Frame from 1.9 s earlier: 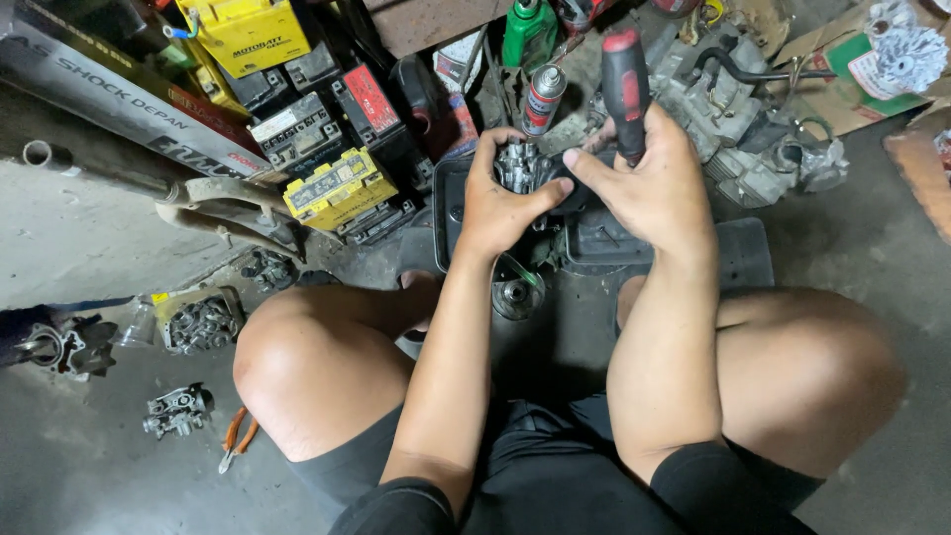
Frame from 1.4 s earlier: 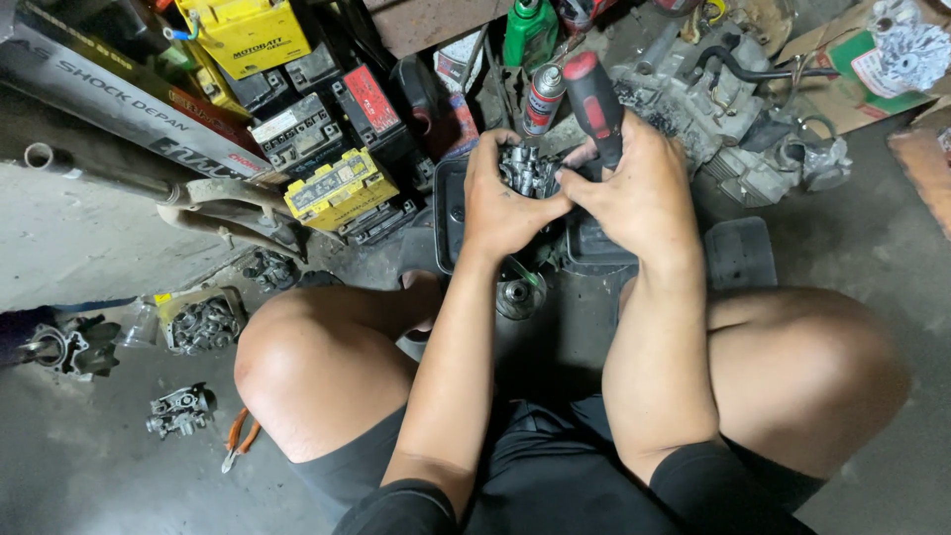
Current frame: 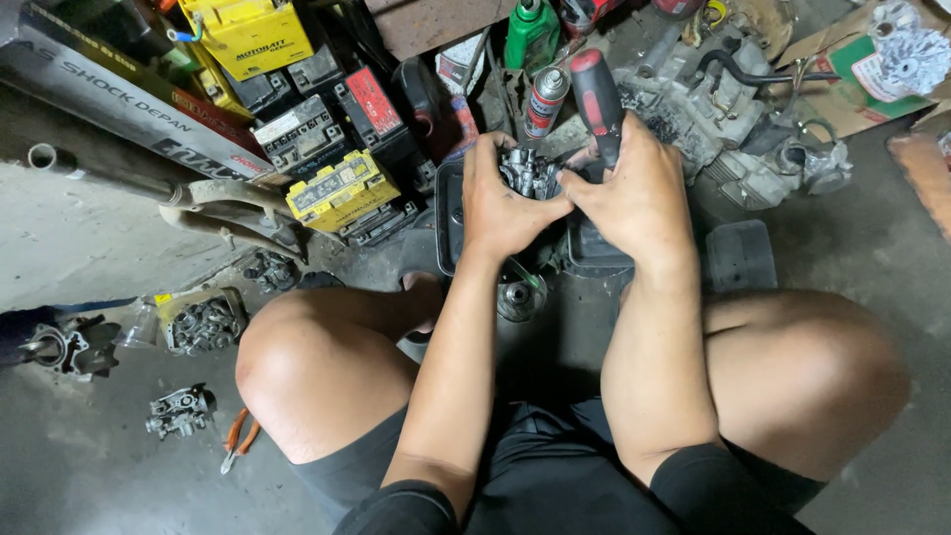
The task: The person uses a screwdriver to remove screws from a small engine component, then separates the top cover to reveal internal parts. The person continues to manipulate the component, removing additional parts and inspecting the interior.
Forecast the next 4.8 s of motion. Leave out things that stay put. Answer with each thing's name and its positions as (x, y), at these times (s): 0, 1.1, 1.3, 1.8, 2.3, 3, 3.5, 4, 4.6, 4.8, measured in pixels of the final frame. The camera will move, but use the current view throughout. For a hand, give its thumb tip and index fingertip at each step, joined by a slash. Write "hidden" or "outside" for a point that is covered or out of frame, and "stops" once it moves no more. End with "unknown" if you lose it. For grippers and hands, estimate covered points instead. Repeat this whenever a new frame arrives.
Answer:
silver metal carburetor body: (528, 174) (527, 177) (528, 177) (453, 156) (442, 165) (458, 168) (490, 179) (500, 189) (498, 176) (499, 176)
red and black screwdriver: (597, 106) (589, 101) (589, 102) (626, 87) (523, 141) (574, 107) (561, 127) (600, 116) (654, 88) (646, 83)
round black carburetor cover: hidden hidden hidden (490, 149) (458, 150) (481, 159) (507, 164) (521, 151) (564, 123) (584, 126)
left hand: (565, 181)/(510, 144) (563, 194)/(515, 152) (562, 194)/(514, 153) (484, 147)/(445, 143) (442, 152)/(415, 137) (468, 156)/(443, 140) (484, 160)/(480, 156) (477, 150)/(481, 161) (491, 156)/(480, 152) (490, 154)/(478, 159)
right hand: (570, 171)/(597, 154) (562, 175)/(578, 141) (565, 176)/(581, 140) (571, 155)/(604, 139) (511, 203)/(517, 178) (530, 148)/(545, 149) (494, 203)/(515, 133) (520, 180)/(565, 154) (599, 128)/(589, 128) (627, 112)/(591, 124)

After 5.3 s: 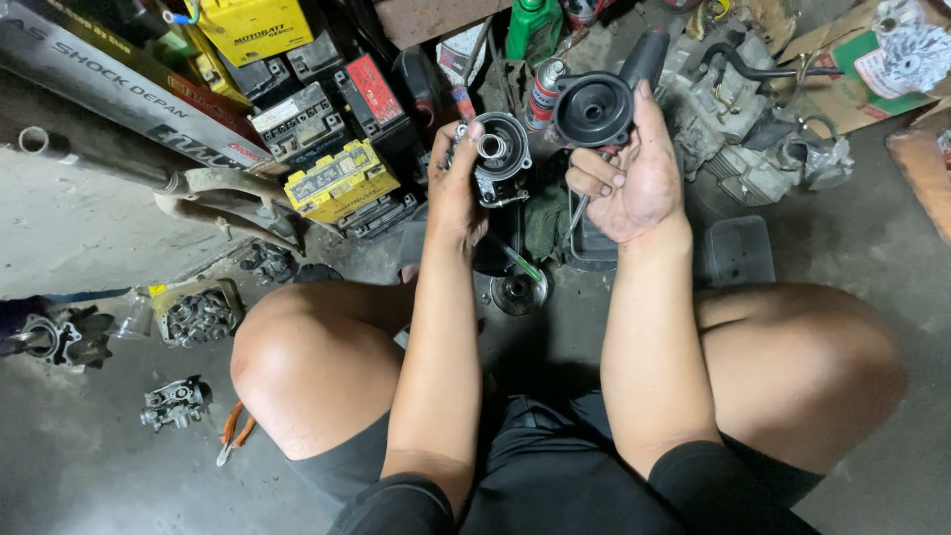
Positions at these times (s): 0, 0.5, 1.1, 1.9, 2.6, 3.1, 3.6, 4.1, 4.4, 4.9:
silver metal carburetor body: (498, 155) (495, 152) (498, 154) (467, 141) (474, 151) (511, 164) (536, 166) (531, 164) (530, 168) (506, 169)
red and black screwdriver: (643, 62) (638, 66) (628, 70) (629, 92) (622, 96) (618, 99) (634, 103) (629, 110) (611, 127) (750, 91)
round black carburetor cover: (594, 110) (597, 112) (586, 117) (551, 117) hidden hidden hidden hidden hidden hidden
long metal coil spring: (492, 147) (486, 143) (493, 145) (464, 130) (465, 148) (511, 168) (548, 174) (544, 160) (551, 160) (598, 144)
black diaphragm slide with needle: (501, 147) (496, 143) (501, 147) (467, 132) (472, 140) (518, 156) (548, 162) (538, 155) (538, 158) (502, 161)
left hand: (476, 128)/(474, 139) (471, 126)/(468, 138) (476, 128)/(473, 140) (439, 121)/(433, 138) (441, 120)/(442, 117) (477, 140)/(476, 125) (528, 150)/(513, 124) (515, 131)/(505, 124) (515, 134)/(504, 130) (466, 137)/(492, 131)
right hand: (644, 87)/(595, 117) (647, 88)/(597, 113) (631, 93)/(589, 120) (539, 140)/(579, 87) (489, 195)/(516, 161) (568, 125)/(583, 126) (570, 153)/(602, 137) (561, 168)/(597, 145) (550, 175)/(569, 150) (646, 105)/(690, 113)

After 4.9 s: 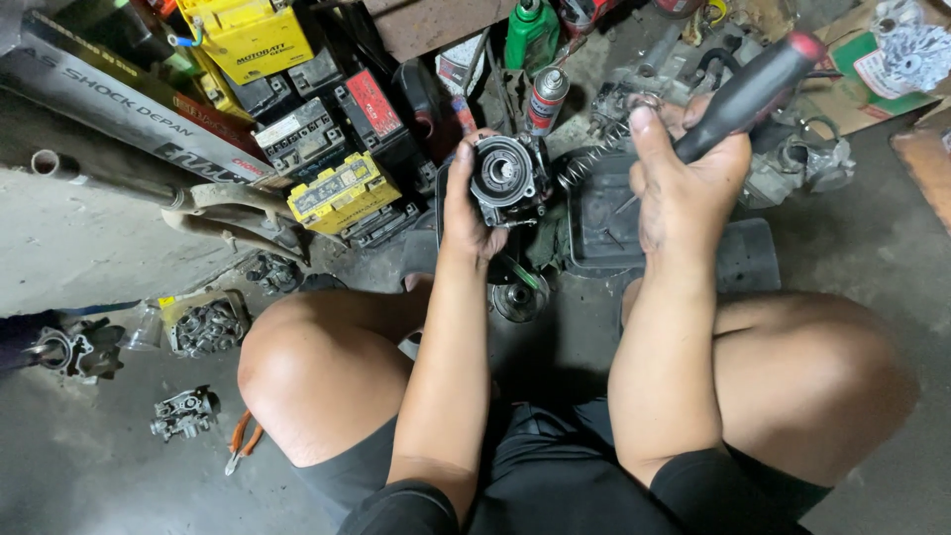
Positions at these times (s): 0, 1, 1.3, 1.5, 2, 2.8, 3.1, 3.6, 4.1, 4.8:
silver metal carburetor body: (507, 177) (439, 158) (462, 161) (485, 165) (519, 174) (527, 180) stops
red and black screwdriver: (747, 97) (503, 191) (553, 124) (596, 108) (592, 110) (613, 109) (603, 113) (604, 120) (573, 137) (565, 141)
black diaphragm slide with needle: (502, 169) (431, 151) (457, 154) (485, 160) (526, 170) (539, 178) (542, 175) (527, 175) (535, 177) (535, 178)
left hand: (466, 147)/(492, 140) (381, 141)/(408, 122) (410, 136)/(433, 124) (429, 136)/(454, 128) (474, 134)/(496, 136) (478, 139)/(492, 141) (484, 142)/(494, 148) (481, 137)/(499, 136) stops
right hand: (644, 112)/(688, 120) (482, 209)/(499, 197) (526, 159)/(537, 159) (548, 142)/(561, 137) (546, 157)/(571, 138) (566, 161)/(586, 150) (571, 159)/(588, 145) (571, 161)/(574, 144) (553, 167)/(578, 170) (557, 166)/(586, 177)

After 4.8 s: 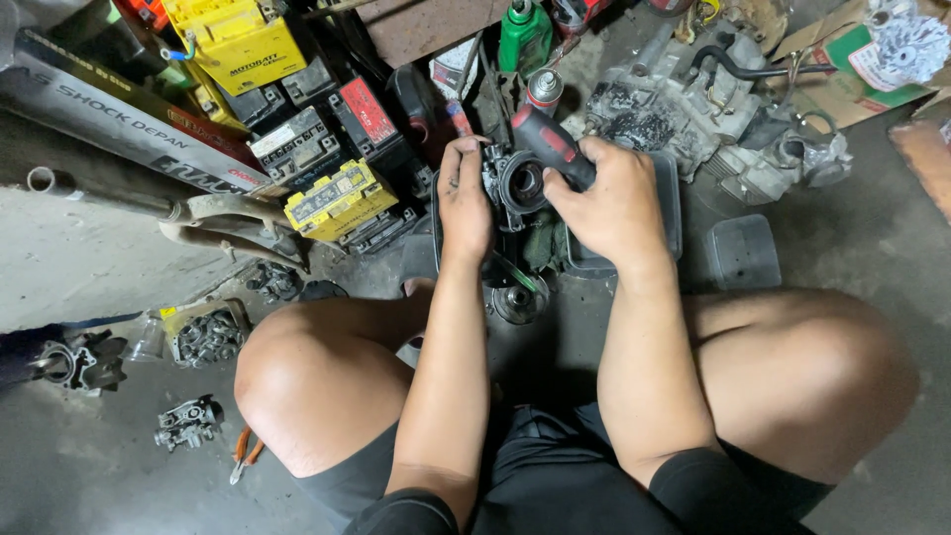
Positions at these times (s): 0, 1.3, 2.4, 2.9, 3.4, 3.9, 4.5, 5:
red and black screwdriver: (553, 146) (578, 141) (561, 151) (600, 138) (655, 87) (646, 91) stops
black diaphragm slide with needle: (525, 183) (532, 188) (529, 178) (551, 167) (591, 144) (588, 141) (597, 134) (600, 138)
left hand: (469, 145)/(482, 145) (481, 147)/(478, 137) (478, 150)/(479, 143) (485, 148)/(485, 146) (481, 144)/(482, 144) (482, 149)/(482, 148) (481, 140)/(516, 145) (465, 143)/(516, 151)
right hand: (545, 170)/(575, 180) (564, 175)/(559, 166) (517, 207)/(541, 147) (524, 197)/(558, 142) (621, 117)/(614, 153) (620, 110)/(609, 151) (628, 98)/(624, 140) (636, 110)/(600, 106)

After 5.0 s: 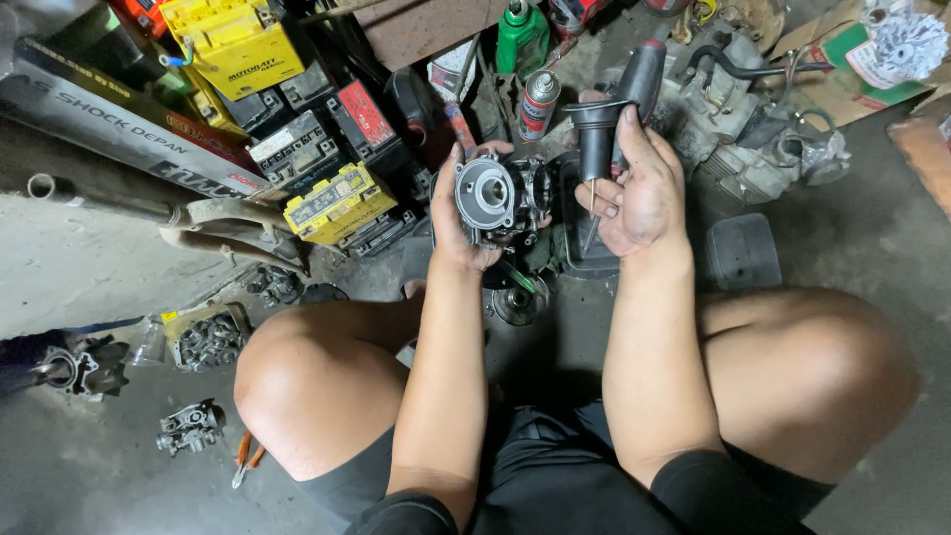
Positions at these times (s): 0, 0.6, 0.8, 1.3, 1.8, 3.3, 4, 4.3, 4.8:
silver metal carburetor body: (499, 198) (498, 199) (496, 198) (494, 191) (496, 189) (507, 199) (479, 183) (482, 173) (510, 163)
red and black screwdriver: (639, 86) (645, 114) (643, 115) (617, 109) (611, 149) hidden hidden hidden hidden
black diaphragm slide with needle: (594, 138) (586, 163) (584, 168) (560, 133) (589, 200) hidden hidden hidden hidden
left hand: (460, 145)/(511, 152) (462, 145)/(513, 141) (462, 141)/(513, 140) (465, 141)/(500, 140) (469, 145)/(496, 148) (462, 152)/(507, 146) (408, 143)/(478, 134) (439, 131)/(469, 138) (445, 147)/(479, 132)
right hand: (629, 110)/(594, 106) (603, 189)/(593, 139) (600, 198)/(592, 149) (568, 143)/(574, 141) (584, 178)/(603, 181) (588, 185)/(609, 174) (549, 153)/(541, 136) (502, 207)/(525, 125) (512, 195)/(541, 114)

